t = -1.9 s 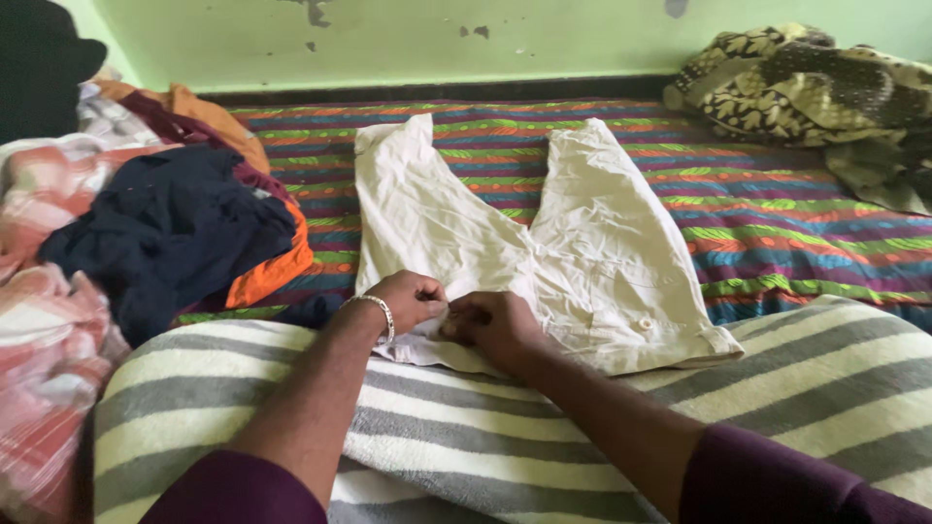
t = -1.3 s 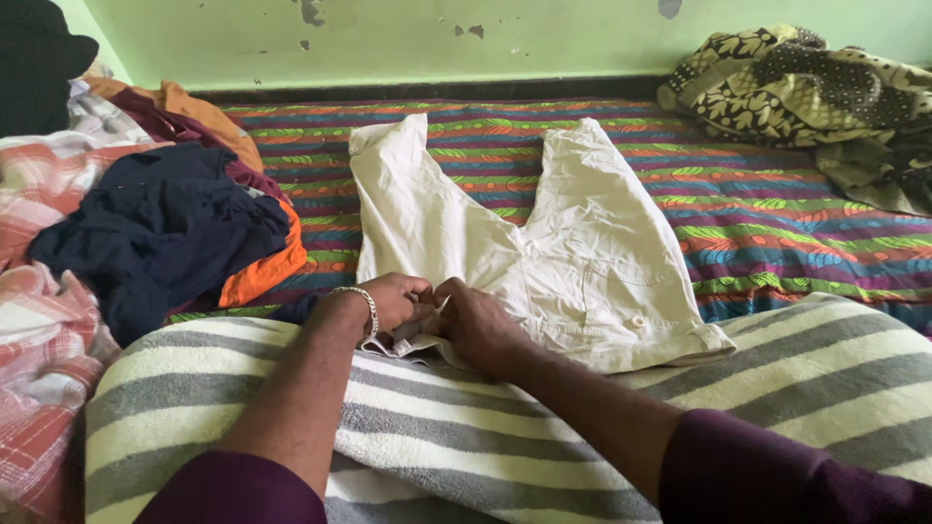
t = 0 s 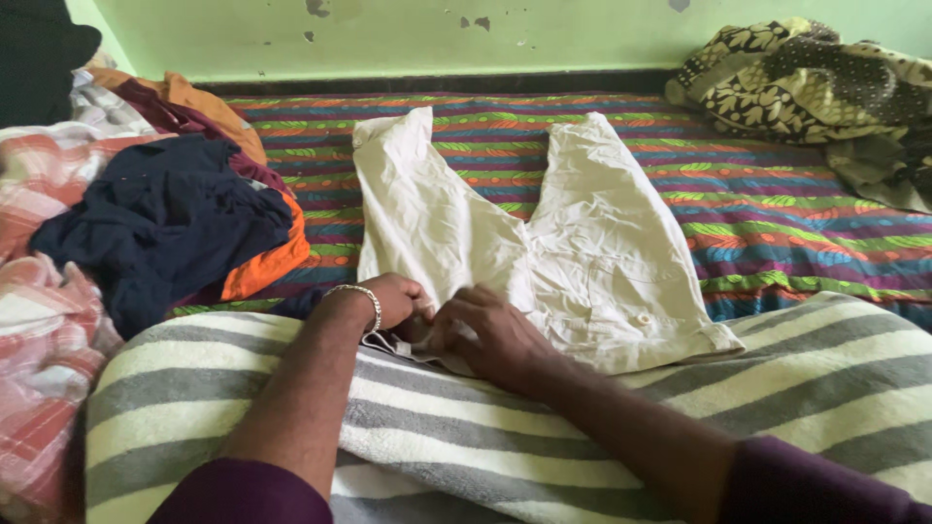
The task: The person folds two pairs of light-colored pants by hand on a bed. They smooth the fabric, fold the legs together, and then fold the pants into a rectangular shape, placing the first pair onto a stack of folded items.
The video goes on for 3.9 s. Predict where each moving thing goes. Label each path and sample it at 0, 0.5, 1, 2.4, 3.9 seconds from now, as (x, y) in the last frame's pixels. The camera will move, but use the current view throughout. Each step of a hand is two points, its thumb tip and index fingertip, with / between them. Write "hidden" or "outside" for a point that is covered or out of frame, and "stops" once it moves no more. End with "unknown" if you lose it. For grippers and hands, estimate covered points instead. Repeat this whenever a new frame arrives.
left hand: (422, 305)/(429, 317) (486, 287)/(481, 283) (628, 328)/(624, 313) (615, 321)/(615, 301) (605, 319)/(600, 304)
right hand: (448, 339)/(446, 330) (500, 348)/(494, 344) (657, 335)/(652, 329) (636, 325)/(635, 322) (624, 336)/(616, 324)

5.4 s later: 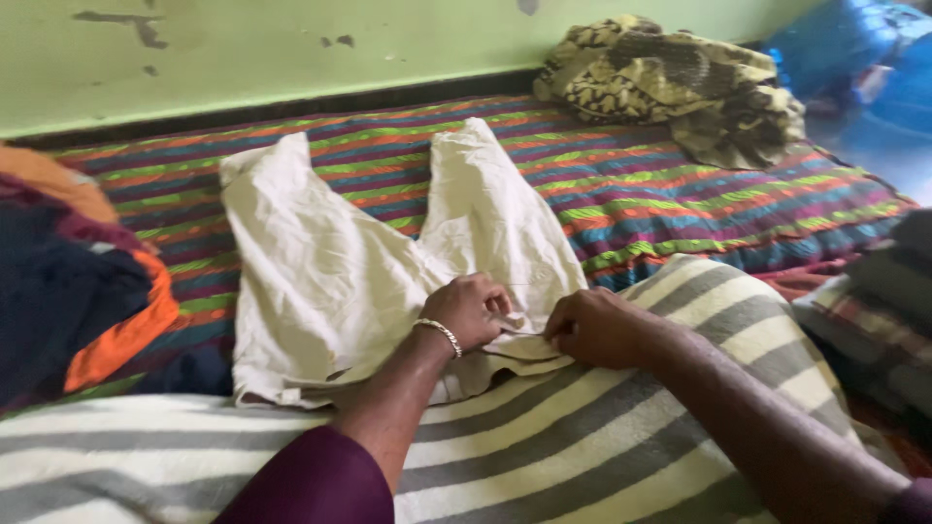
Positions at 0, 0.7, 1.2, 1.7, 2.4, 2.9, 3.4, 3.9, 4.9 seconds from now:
cream-colored pants: (422, 269) (406, 270) (406, 263) (412, 259) (413, 256) (413, 255) (405, 256) (406, 256) (414, 252)
left hand: (499, 328)/(506, 314) (509, 267)/(502, 269) (517, 278)/(504, 281) (493, 278)/(485, 285) (330, 355)/(322, 325) (314, 319)/(310, 308) (303, 307)/(303, 299) (307, 330)/(315, 311) (323, 360)/(327, 347)
right hand: (556, 341)/(545, 339) (515, 339)/(528, 345) (484, 344)/(495, 324) (487, 357)/(515, 341) (352, 384)/(339, 377) (272, 386)/(285, 336) (266, 392)/(278, 326) (318, 383)/(320, 360) (346, 318)/(347, 312)

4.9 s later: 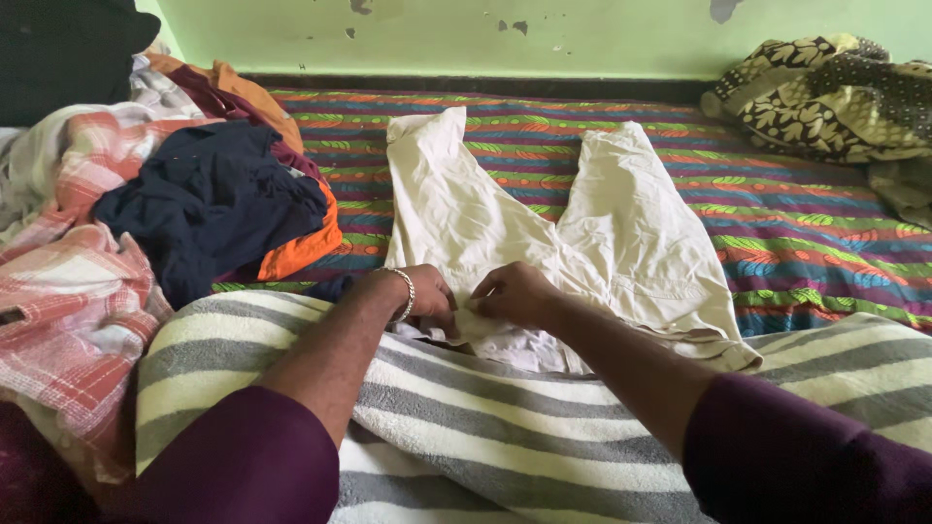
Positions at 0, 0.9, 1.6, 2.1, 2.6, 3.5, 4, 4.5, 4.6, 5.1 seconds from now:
left hand: (452, 337)/(455, 326) (449, 319)/(452, 319) (458, 329)/(453, 324) (464, 338)/(451, 330) (454, 327)/(457, 327) (454, 315)/(444, 306) (452, 316)/(448, 317) (459, 331)/(451, 324) (460, 328)/(451, 321) (455, 323)/(455, 315)
right hand: (479, 304)/(479, 299) (473, 337)/(472, 325) (480, 330)/(481, 328) (472, 332)/(484, 336) (470, 335)/(484, 332) (481, 341)/(484, 334) (463, 333)/(481, 347) (468, 332)/(484, 340) (472, 333)/(487, 338) (476, 331)/(503, 307)

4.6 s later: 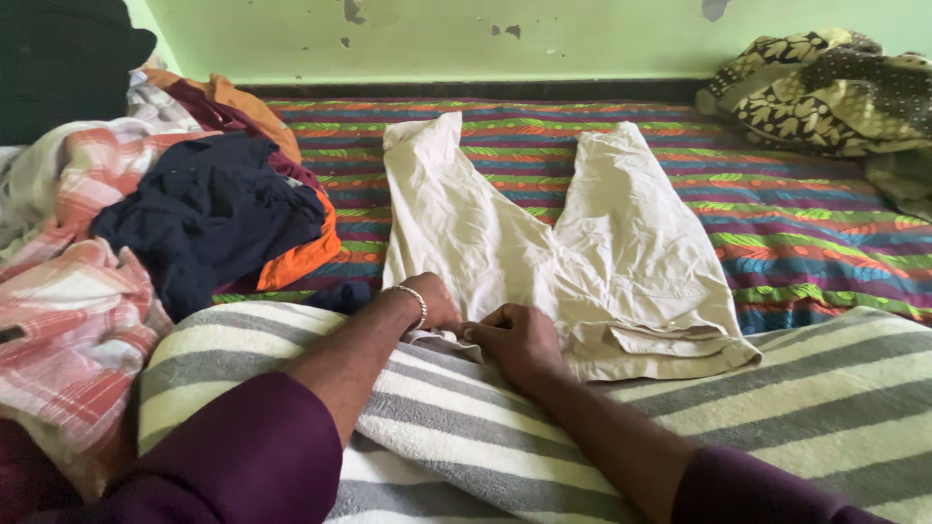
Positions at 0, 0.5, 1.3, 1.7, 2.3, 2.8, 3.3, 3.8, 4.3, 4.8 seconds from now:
left hand: (460, 329)/(450, 322) (454, 325)/(455, 316) (508, 297)/(499, 289) (637, 326)/(645, 320) (640, 333)/(635, 330) (639, 368)/(614, 347) (656, 369)/(623, 356) (656, 357)/(633, 350) (645, 353)/(612, 343) (648, 357)/(615, 345)
right hand: (470, 334)/(486, 339) (475, 332)/(501, 308) (543, 318)/(548, 301) (679, 387)/(660, 353) (676, 327)/(672, 317) (676, 367)/(656, 345) (670, 366)/(666, 357) (677, 362)/(664, 361) (680, 359)/(667, 355) (666, 361)/(671, 360)

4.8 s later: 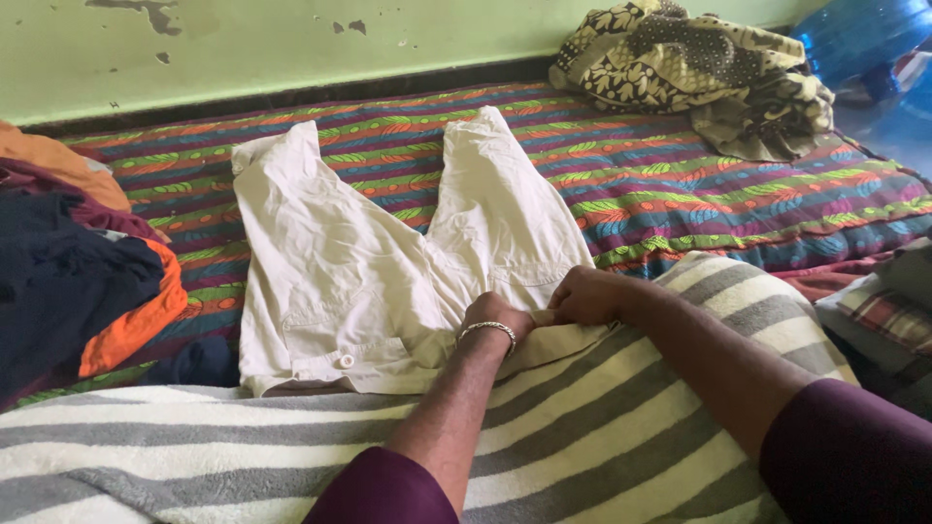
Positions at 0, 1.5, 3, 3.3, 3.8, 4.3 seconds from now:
left hand: (536, 321)/(508, 316) (535, 329)/(526, 318) (533, 324)/(529, 317) (494, 302)/(501, 295) (401, 408)/(403, 349) (382, 317)/(372, 294)
right hand: (552, 320)/(558, 318) (558, 326)/(554, 318) (548, 311)/(535, 303) (574, 277)/(556, 268) (550, 365)/(523, 330) (536, 265)/(521, 245)

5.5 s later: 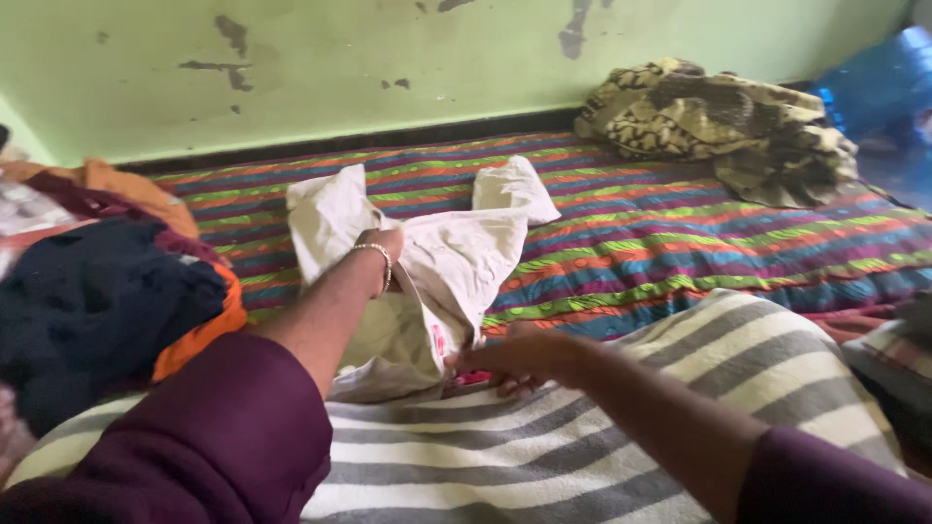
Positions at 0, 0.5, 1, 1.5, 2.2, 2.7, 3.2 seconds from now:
cream-colored pants: (437, 277) (422, 262) (465, 229) (476, 143) (475, 311) outside (464, 37)
left hand: (406, 234)/(403, 238) (373, 189)/(402, 204) (309, 115)/(323, 128) outside/(313, 5) (341, 217)/(360, 244) outside outside
right hand: (454, 360)/(491, 378) (365, 315)/(391, 333) (533, 207)/(544, 178) (617, 86)/(628, 85) (584, 257)/(547, 211) outside outside

